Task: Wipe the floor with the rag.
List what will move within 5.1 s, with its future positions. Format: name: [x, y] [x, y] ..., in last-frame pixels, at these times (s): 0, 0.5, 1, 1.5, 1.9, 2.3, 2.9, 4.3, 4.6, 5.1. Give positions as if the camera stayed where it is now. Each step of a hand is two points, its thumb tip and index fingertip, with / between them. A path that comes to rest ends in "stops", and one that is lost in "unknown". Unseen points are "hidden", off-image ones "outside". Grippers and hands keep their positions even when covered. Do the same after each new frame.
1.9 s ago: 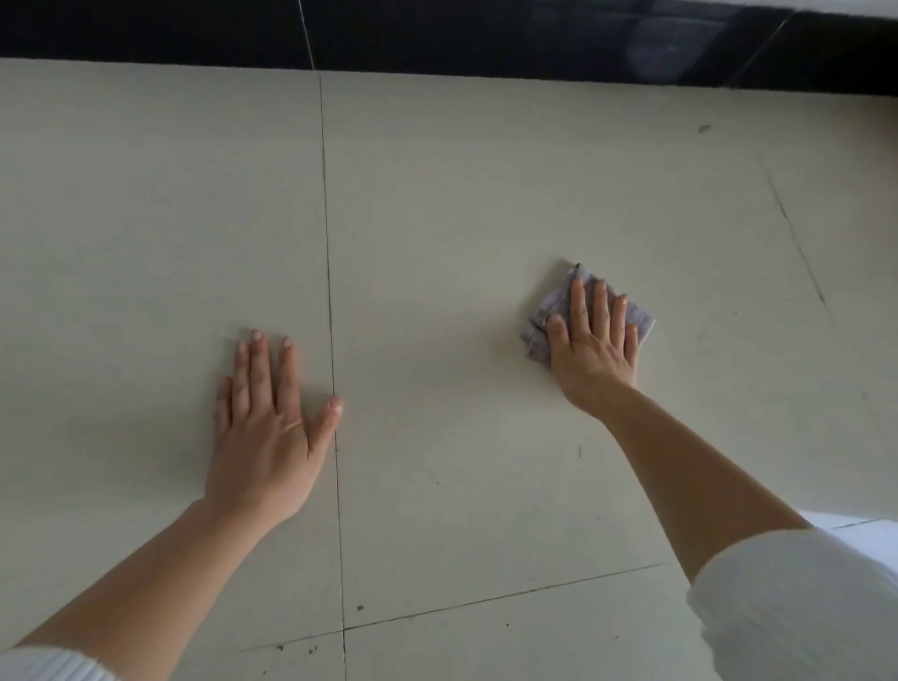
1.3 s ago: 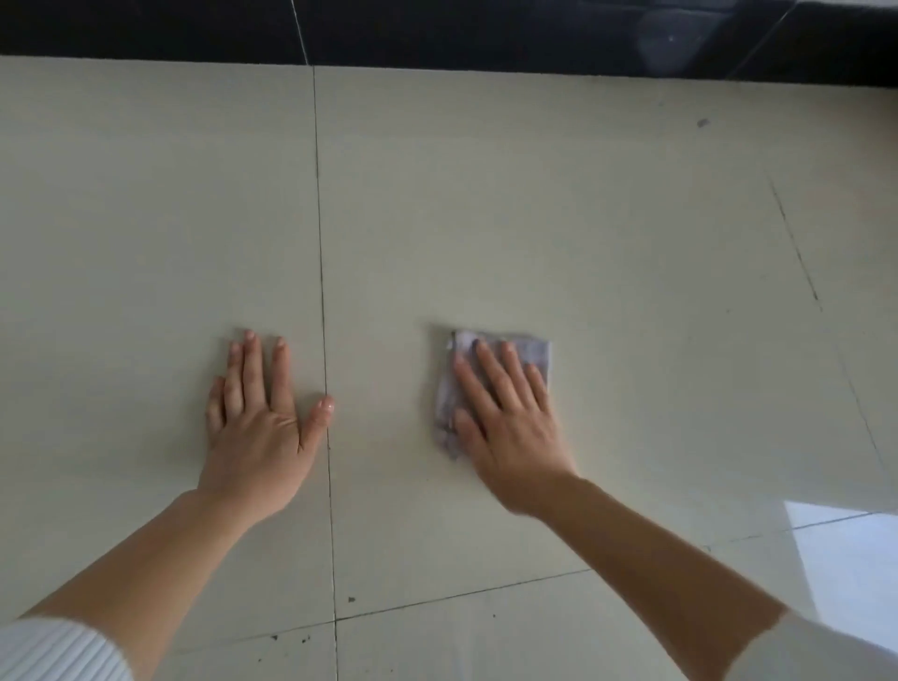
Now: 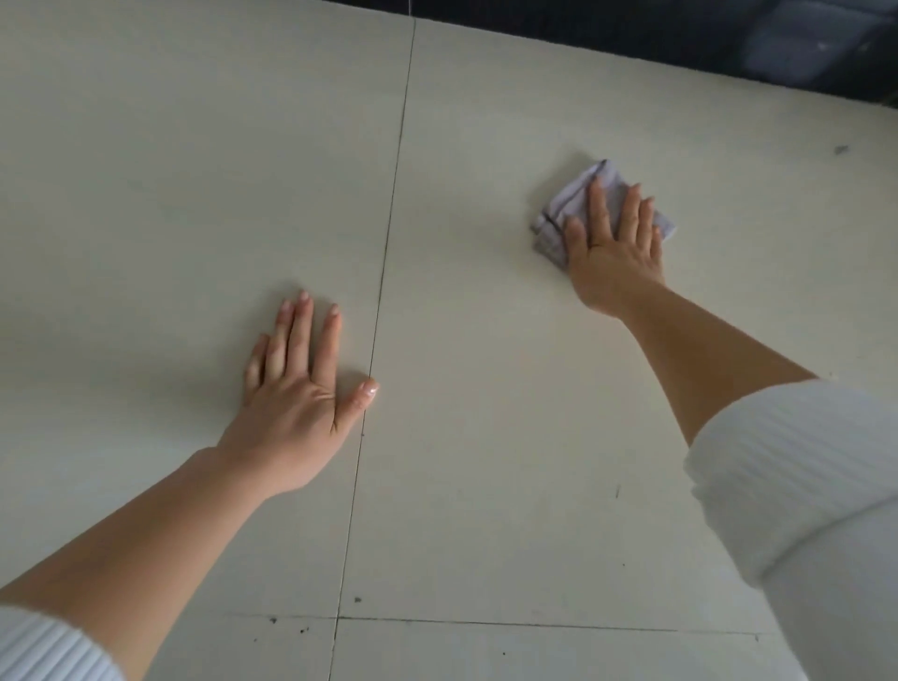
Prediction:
folded lavender rag: [599, 219] [508, 323] [482, 499] [405, 375] [502, 429] [590, 407] outside [350, 674] outside [263, 466]
left hand: [370, 380]/[325, 304] [364, 370]/[331, 298] [248, 461]/[211, 384] [236, 471]/[197, 396] [238, 470]/[201, 395] [239, 471]/[205, 397] [221, 496]/[200, 407] [93, 571]/[58, 469] [100, 557]/[61, 460] [93, 572]/[53, 467]
right hand: [572, 222]/[600, 183] [473, 335]/[494, 276] [466, 530]/[461, 461] [352, 391]/[382, 325] [462, 453]/[500, 378] [541, 404]/[605, 370] outside/[442, 641] outside/[350, 606] outside [194, 500]/[236, 415]

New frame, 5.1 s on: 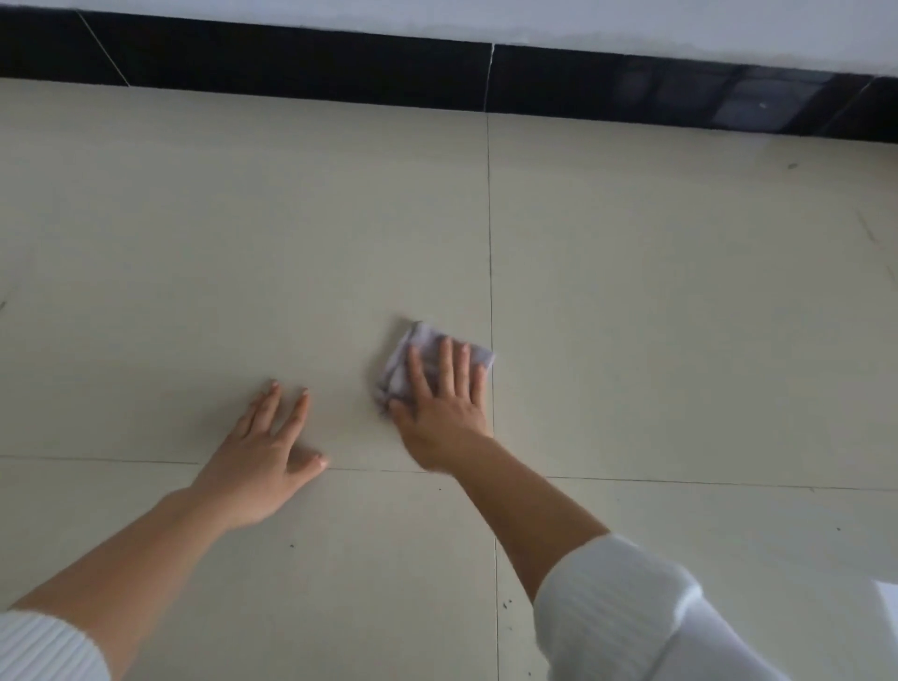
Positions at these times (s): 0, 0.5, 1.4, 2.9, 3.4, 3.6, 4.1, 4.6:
folded lavender rag: [434, 375] [584, 317] [513, 228] [405, 537] [550, 429] [523, 499] [586, 569] [318, 648]
left hand: [330, 446]/[298, 383] [283, 366]/[230, 324] [286, 361]/[230, 325] [290, 387]/[239, 329] [251, 442]/[222, 382] [241, 457]/[220, 405] [235, 528]/[219, 460] [235, 534]/[220, 468]
right hand: [393, 396]/[414, 343] [566, 318]/[587, 289] [492, 232]/[511, 206] [387, 548]/[407, 490] [528, 430]/[561, 397] [500, 507]/[526, 460] [568, 580]/[594, 526] outside/[306, 615]

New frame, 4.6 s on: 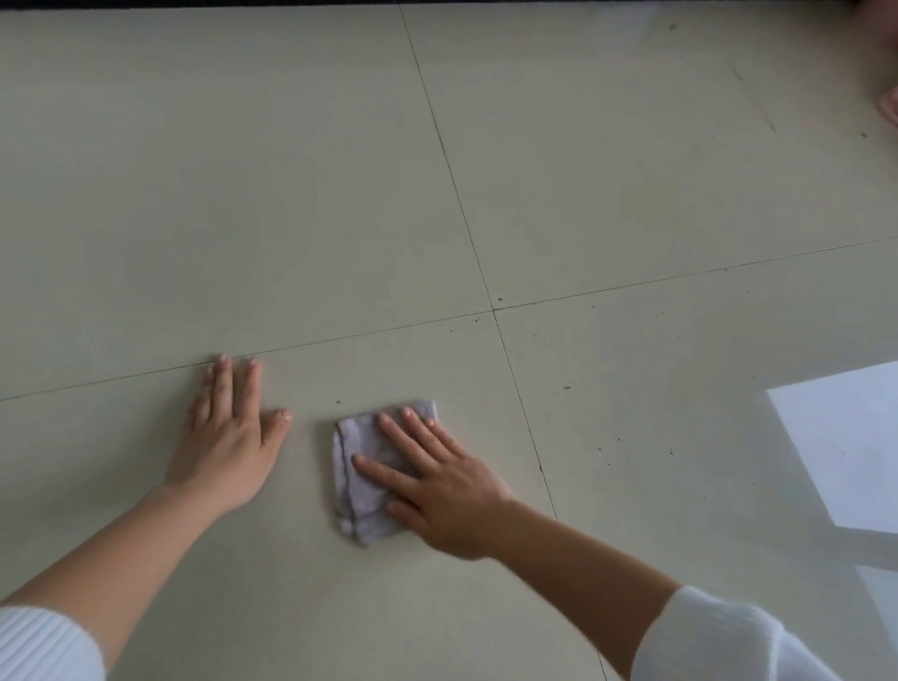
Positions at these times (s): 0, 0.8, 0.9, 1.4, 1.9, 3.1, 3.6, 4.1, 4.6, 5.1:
folded lavender rag: [387, 469] [345, 455] [369, 428] [412, 351] [380, 361] [302, 360] [271, 371] [44, 479] [83, 317] [64, 442]
left hand: [280, 411]/[246, 361] [274, 424]/[243, 369] [272, 431]/[242, 372] [248, 457]/[237, 384] [184, 442]/[119, 363] [97, 439]/[107, 378] [15, 446]/outside outside outside outside
right hand: [390, 494]/[368, 451] [355, 487]/[322, 452] [377, 455]/[343, 415] [384, 371]/[396, 322] [375, 389]/[375, 336] [275, 376]/[289, 344] [250, 378]/[259, 326] [18, 539]/outside [29, 330]/[40, 282] [49, 480]/[51, 424]

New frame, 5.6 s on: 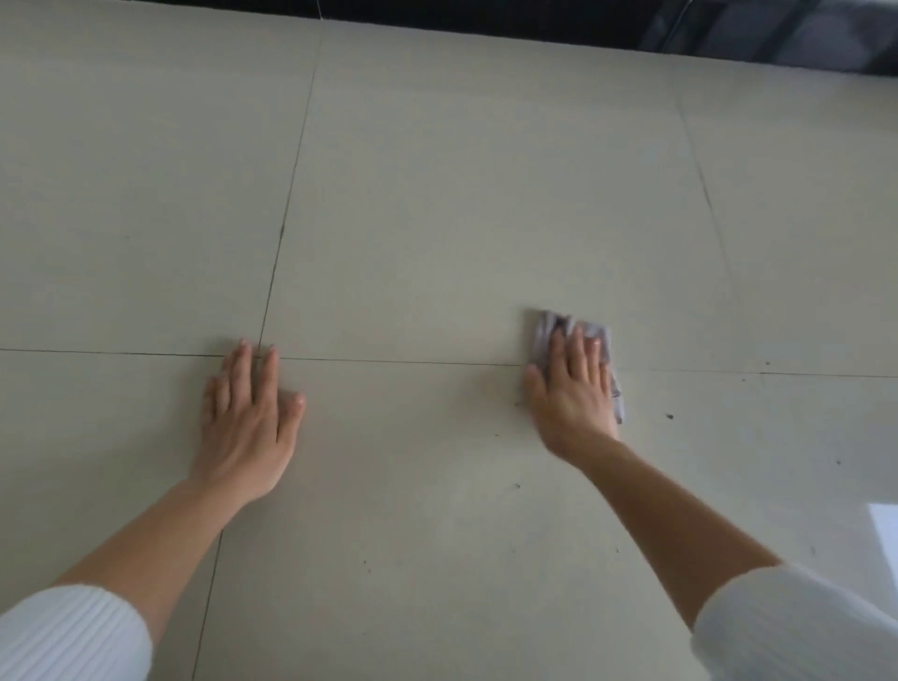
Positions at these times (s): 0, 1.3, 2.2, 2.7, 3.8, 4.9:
folded lavender rag: [574, 366] [485, 261] [453, 241] [354, 137] [484, 298] [191, 399]
left hand: [291, 387]/[263, 350] [328, 260]/[298, 237] [329, 260]/[298, 236] [328, 262]/[299, 235] [322, 272]/[299, 229] [79, 326]/[90, 286]
right hand: [534, 367]/[566, 324] [463, 270]/[479, 239] [448, 262]/[436, 238] [326, 146]/[326, 116] [446, 302]/[462, 258] [173, 437]/[160, 401]

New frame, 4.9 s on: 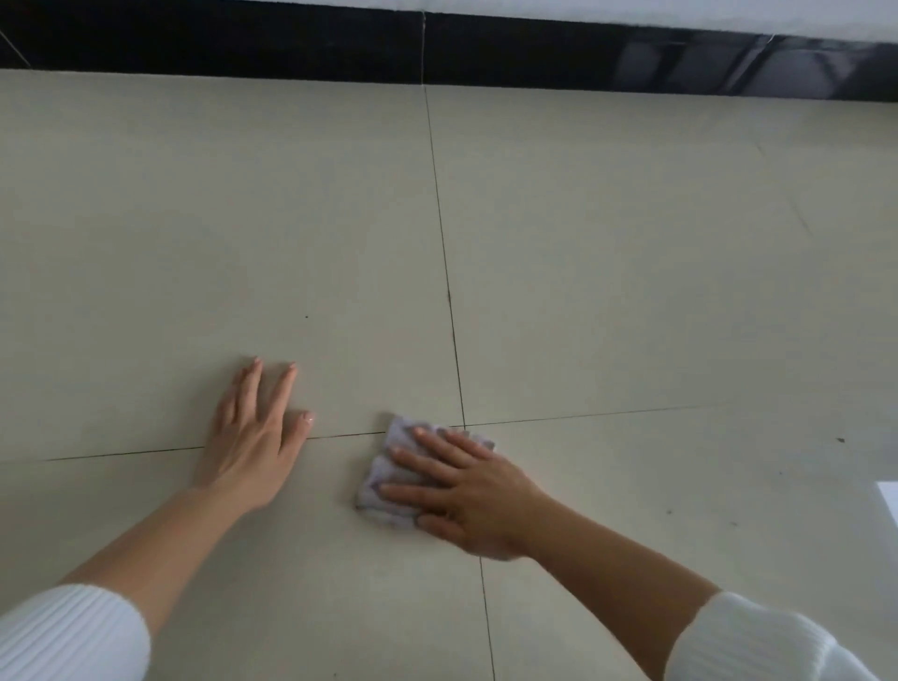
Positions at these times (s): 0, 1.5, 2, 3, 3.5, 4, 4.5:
folded lavender rag: [420, 473] [445, 336] [345, 368] [479, 257] [285, 252] [406, 186] [323, 174]
left hand: [307, 413]/[285, 367] [256, 434]/[229, 389] [238, 433]/[211, 387] [193, 315]/[170, 287] [196, 315]/[172, 289] stops
right hand: [418, 515]/[387, 479] [417, 332]/[431, 295] [336, 393]/[332, 357] [451, 254]/[465, 228] [265, 267]/[250, 239] [372, 182]/[386, 160] [293, 177]/[298, 157]

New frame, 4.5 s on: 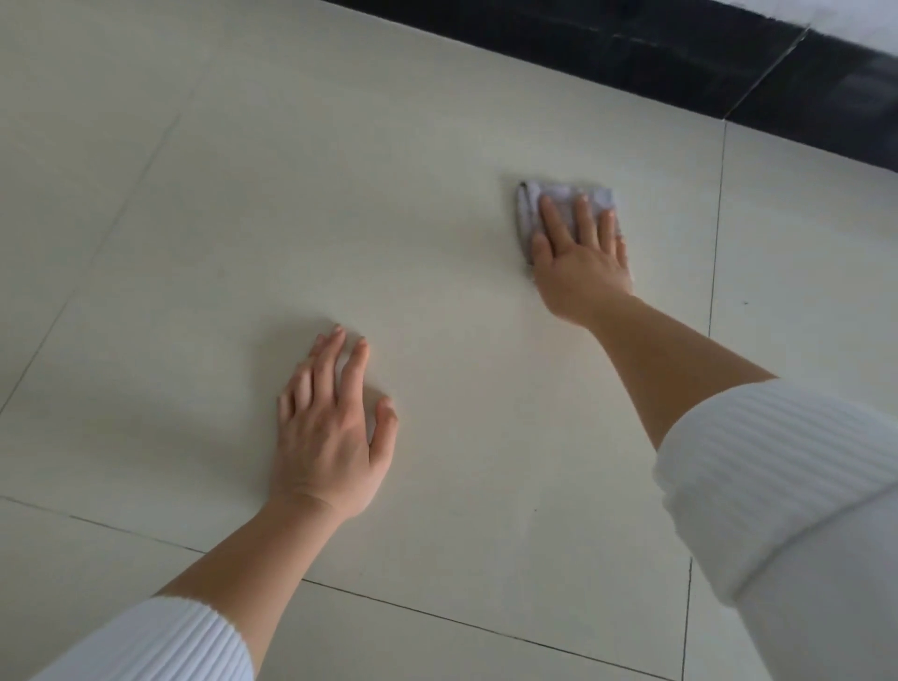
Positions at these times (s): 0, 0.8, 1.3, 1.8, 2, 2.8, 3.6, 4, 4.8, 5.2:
folded lavender rag: [570, 232] [534, 313] [644, 455] [541, 546] [481, 630] outside [308, 660] [343, 574] [264, 526] [109, 617]
left hand: [380, 400]/[356, 348] [380, 403]/[357, 348] [378, 402]/[357, 346] [364, 451]/[336, 376] [353, 495]/[327, 414] outside/[249, 602] outside/[119, 606] [102, 646]/[78, 575] [3, 653]/[2, 580] outside
right hand: [534, 229]/[541, 195] [495, 314]/[501, 270] [615, 465]/[613, 410] [496, 559]/[491, 495] [441, 675]/[418, 600] outside outside/[245, 620] [310, 625]/[311, 535] [235, 566]/[229, 489] outside/[22, 629]

